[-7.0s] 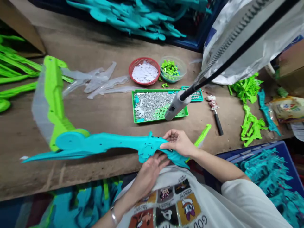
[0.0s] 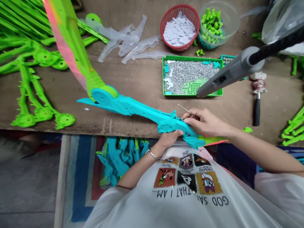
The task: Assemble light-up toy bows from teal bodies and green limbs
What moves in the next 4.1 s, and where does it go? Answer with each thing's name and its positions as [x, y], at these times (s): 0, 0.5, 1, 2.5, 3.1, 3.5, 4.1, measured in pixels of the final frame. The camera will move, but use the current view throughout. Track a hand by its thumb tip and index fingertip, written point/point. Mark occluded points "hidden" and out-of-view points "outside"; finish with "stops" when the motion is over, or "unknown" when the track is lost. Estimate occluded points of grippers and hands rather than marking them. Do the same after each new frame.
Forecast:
teal and green light-up toy bow: [170, 124] [151, 100] [149, 95] [140, 100] stops
small thin manual screwdriver: [188, 112] [180, 106] [169, 108] [164, 94] [161, 92] [160, 89] [152, 93]
left hand: [184, 130]/[182, 131] [162, 107]/[164, 106] [161, 104]/[153, 106] [151, 113]/[147, 114] [153, 113]/[146, 113] stops
right hand: [184, 120]/[182, 122] [170, 122]/[165, 110] [161, 125]/[160, 114] [152, 101]/[152, 100] [152, 102]/[153, 101] [153, 101]/[154, 101] [154, 105]/[145, 89]

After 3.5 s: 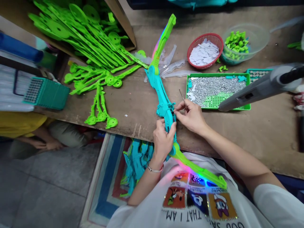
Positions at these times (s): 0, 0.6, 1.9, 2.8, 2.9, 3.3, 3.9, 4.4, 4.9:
teal and green light-up toy bow: [165, 111] [165, 110] [166, 112] [166, 111] [167, 111] [168, 111] [168, 112] [168, 114] [175, 118]
small thin manual screwdriver: [184, 101] [177, 104] [182, 103] [182, 106] [180, 107] [190, 106] [190, 107] [190, 110] [192, 113]
left hand: [174, 123]/[169, 122] [176, 124]/[170, 123] [175, 126]/[169, 123] [175, 126]/[168, 122] [176, 126]/[168, 123] [178, 126]/[170, 123] [177, 126]/[170, 123] [182, 129]/[173, 124] [173, 120]/[173, 115]
right hand: [176, 112]/[177, 111] [177, 115]/[171, 102] [176, 116]/[178, 103] [176, 117]/[182, 107] [178, 117]/[181, 108] [178, 115]/[185, 106] [180, 114]/[182, 110] [177, 117]/[178, 114] [179, 125]/[186, 126]

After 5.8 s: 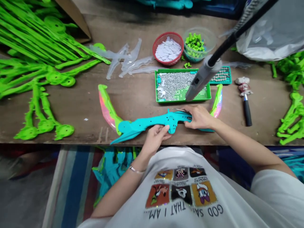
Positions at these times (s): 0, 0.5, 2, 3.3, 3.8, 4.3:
teal and green light-up toy bow: [170, 120] [176, 118] [176, 119] [175, 120] [176, 121] [177, 118]
small thin manual screwdriver: [184, 111] [230, 98] hidden hidden hidden [234, 96]
gray corded electric screwdriver: [203, 77] [203, 77] [242, 78] [245, 78] [246, 78] [245, 68]
left hand: [171, 126]/[169, 129] [181, 126]/[180, 112] [176, 117]/[172, 107] [192, 118]/[193, 120] [193, 118]/[194, 119] [195, 125]/[202, 118]
right hand: [186, 122]/[180, 111] [229, 100]/[224, 97] [211, 93]/[218, 80] [212, 91]/[219, 82] [213, 91]/[220, 83] [210, 74]/[216, 71]

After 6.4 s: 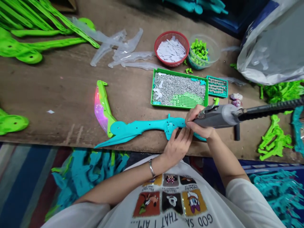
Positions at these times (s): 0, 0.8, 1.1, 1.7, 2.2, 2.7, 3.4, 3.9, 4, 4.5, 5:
gray corded electric screwdriver: [216, 117] [220, 80] [228, 79] [226, 86] [223, 92] [212, 88] [221, 106] [192, 107] [189, 108] [215, 87] [210, 88]
left hand: [188, 142]/[193, 131] [189, 140]/[196, 130] [189, 140]/[196, 130] [190, 140]/[196, 130] [190, 140]/[196, 129] [189, 140]/[196, 129] [189, 141]/[195, 132] [188, 142]/[194, 135] [188, 142]/[194, 134] [190, 140]/[196, 129] [173, 101]/[174, 103]
right hand: [185, 125]/[191, 118] [197, 79]/[199, 79] [202, 79]/[203, 80] unknown

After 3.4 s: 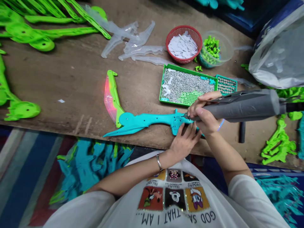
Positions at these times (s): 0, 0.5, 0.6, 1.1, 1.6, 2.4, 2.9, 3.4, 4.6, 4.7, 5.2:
gray corded electric screwdriver: [237, 107] [203, 106] [200, 106] [229, 87] [223, 88] [231, 87] [229, 136] [214, 127] [274, 138] [274, 139] [266, 136]
left hand: [194, 140]/[200, 131] [192, 141]/[199, 134] [193, 141]/[199, 133] [194, 139]/[202, 128] [182, 98]/[182, 100] [174, 90]/[177, 92] [178, 124]/[181, 121] [174, 120]/[179, 116] [197, 126]/[200, 106] [197, 127]/[202, 107] [197, 128]/[203, 117]
right hand: [197, 109]/[203, 100] [169, 116]/[176, 111] [169, 119]/[175, 112] [201, 83]/[207, 79] [198, 85]/[203, 81] [202, 86]/[207, 80] [192, 132]/[196, 124] [179, 133]/[184, 124] [225, 131]/[233, 121] [224, 131]/[231, 121] [223, 125]/[226, 119]

